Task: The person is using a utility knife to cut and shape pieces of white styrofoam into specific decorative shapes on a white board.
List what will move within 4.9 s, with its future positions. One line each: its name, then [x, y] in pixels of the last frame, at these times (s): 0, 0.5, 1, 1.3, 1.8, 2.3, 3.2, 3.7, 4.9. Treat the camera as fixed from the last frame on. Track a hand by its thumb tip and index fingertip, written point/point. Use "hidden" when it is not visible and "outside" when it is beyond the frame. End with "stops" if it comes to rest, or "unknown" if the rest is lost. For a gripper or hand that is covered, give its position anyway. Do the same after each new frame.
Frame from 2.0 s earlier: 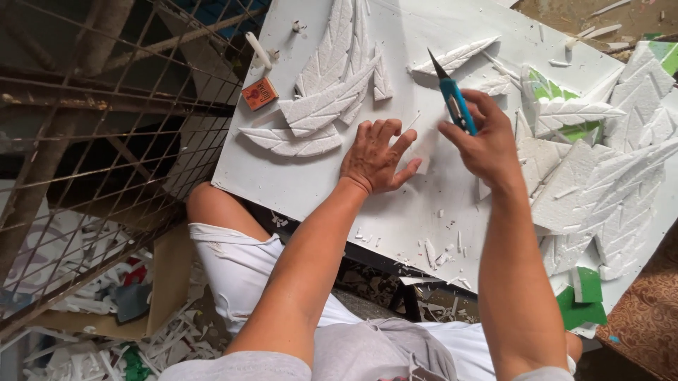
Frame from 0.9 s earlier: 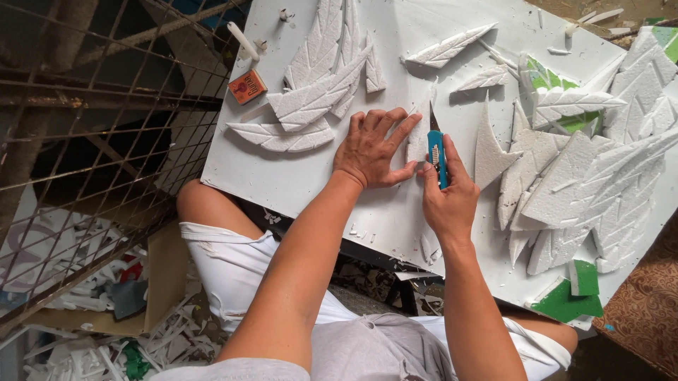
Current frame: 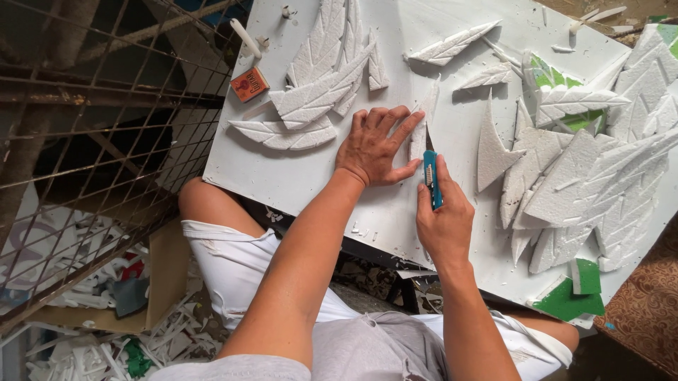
blue utility knife: [431, 168] [430, 177] [433, 175] [430, 177] [427, 173] [429, 173] [425, 169] [461, 137] [514, 163]
pointed white styrofoam leaf: [423, 125] [423, 123] [424, 123] [423, 123] [423, 122] [422, 122] [423, 119] [422, 121] [491, 152]
left hand: [415, 160]/[421, 113] [415, 161]/[421, 113] [415, 162]/[422, 114] [415, 162]/[421, 114] [414, 161]/[421, 113] [415, 161]/[421, 112] [416, 159]/[420, 112] [419, 161]/[419, 110] [413, 303]/[405, 285]
right hand: [424, 185]/[439, 156] [424, 198]/[439, 169] [428, 194]/[442, 165] [425, 195]/[439, 166] [420, 192]/[439, 162] [421, 190]/[439, 163] [419, 187]/[434, 158] [438, 150]/[458, 130] [475, 182]/[519, 162]

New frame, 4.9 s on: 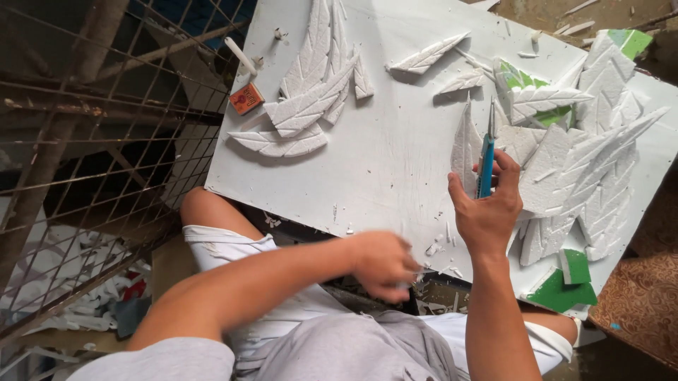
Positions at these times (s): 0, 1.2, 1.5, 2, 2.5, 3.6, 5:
blue utility knife: [487, 155] [421, 162] [418, 152] [408, 145] [407, 145] [412, 150] [441, 151]
pointed white styrofoam leaf: [466, 146] [406, 120] stops
left hand: [407, 297]/[400, 281] [396, 150]/[399, 118] stops
right hand: [455, 175]/[491, 152] [418, 184]/[429, 154] [415, 179]/[427, 143] [407, 172]/[416, 138] [409, 180]/[414, 140] [413, 168]/[420, 143] [437, 169]/[453, 141]

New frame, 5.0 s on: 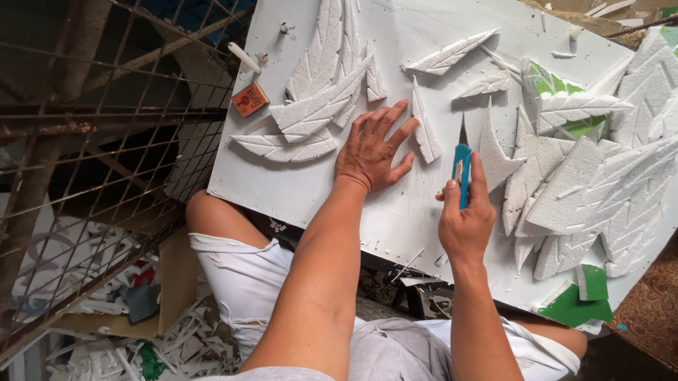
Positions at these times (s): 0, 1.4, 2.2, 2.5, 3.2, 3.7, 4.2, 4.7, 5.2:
blue utility knife: [462, 164] [434, 173] [431, 185] [441, 186] [432, 181] [434, 180] [435, 184] [462, 148] [468, 144]
pointed white styrofoam leaf: [424, 123] [423, 119] [425, 120] [424, 120] [422, 118] [423, 118] [422, 118] [425, 116] [439, 146]
left hand: [410, 155]/[416, 119] [412, 152]/[433, 130] [411, 151]/[432, 128] [410, 152]/[431, 129] [411, 152]/[431, 129] [411, 151]/[432, 128] [411, 151]/[431, 128] [410, 152]/[425, 115] [408, 151]/[420, 108]
right hand: [456, 184]/[476, 154] [430, 192]/[443, 162] [427, 207]/[437, 172] [435, 205]/[452, 175] [430, 198]/[442, 172] [432, 196]/[442, 170] [431, 201]/[445, 172] [439, 158]/[463, 141] [456, 168]/[469, 138]

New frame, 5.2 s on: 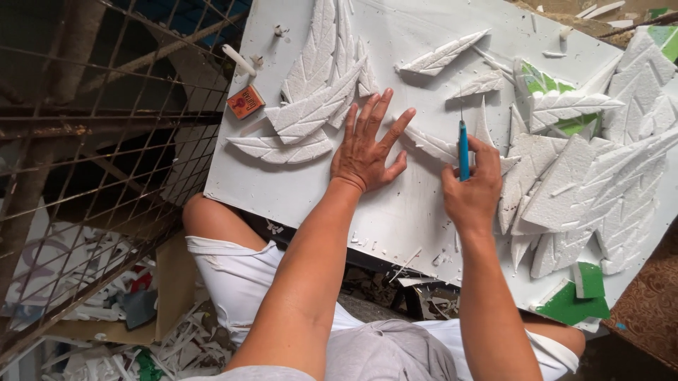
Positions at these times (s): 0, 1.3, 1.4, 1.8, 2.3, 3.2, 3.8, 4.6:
blue utility knife: [463, 144] [436, 167] [433, 170] [430, 168] [427, 169] [428, 169] [421, 204] [439, 157]
pointed white styrofoam leaf: [433, 146] [450, 87] stops
curved white styrofoam leaf: [475, 84] [418, 115] [420, 115] [422, 112] [424, 109] [427, 111] [420, 109] [421, 106]
left hand: [404, 152]/[415, 110] [410, 152]/[407, 125] [410, 152]/[408, 124] [410, 157]/[415, 122] [405, 157]/[419, 127] [408, 158]/[421, 127] [400, 158]/[408, 125] [397, 148]/[388, 138]
right hand: [451, 168]/[463, 138] [431, 178]/[441, 154] [429, 182]/[438, 161] [426, 181]/[434, 158] [423, 179]/[433, 157] [422, 177]/[433, 157] [419, 217]/[419, 191] [421, 172]/[432, 152]

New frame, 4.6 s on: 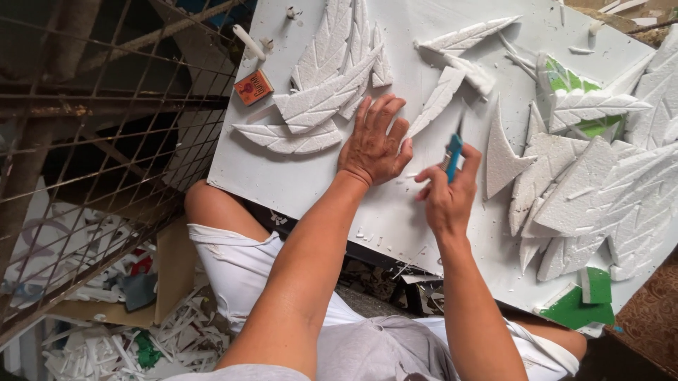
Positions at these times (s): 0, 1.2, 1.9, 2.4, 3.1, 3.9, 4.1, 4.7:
blue utility knife: [454, 153] [444, 162] [432, 161] [430, 159] [439, 157] stops
left hand: [410, 142]/[400, 131] [411, 142]/[426, 122] [412, 143]/[428, 122] [413, 143]/[425, 125] [412, 142]/[431, 118] stops

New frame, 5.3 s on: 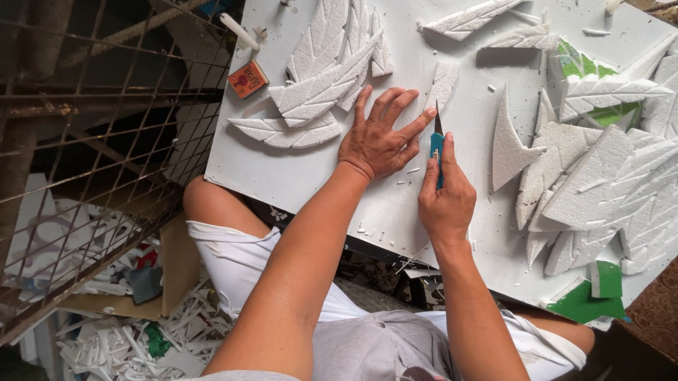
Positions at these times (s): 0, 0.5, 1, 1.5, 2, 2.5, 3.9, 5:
blue utility knife: [436, 149] [435, 148] [456, 151] [450, 143] [442, 135] [440, 133] [448, 134] [443, 131]
curved white styrofoam leaf: [441, 89] [440, 90] [440, 90] [431, 95] stops
right hand: [436, 162]/[447, 134] [434, 161]/[446, 134] [451, 167]/[470, 137] [444, 155]/[459, 122] [437, 150]/[449, 119] [437, 151]/[445, 118] [446, 151]/[457, 118] [443, 146]/[451, 116]

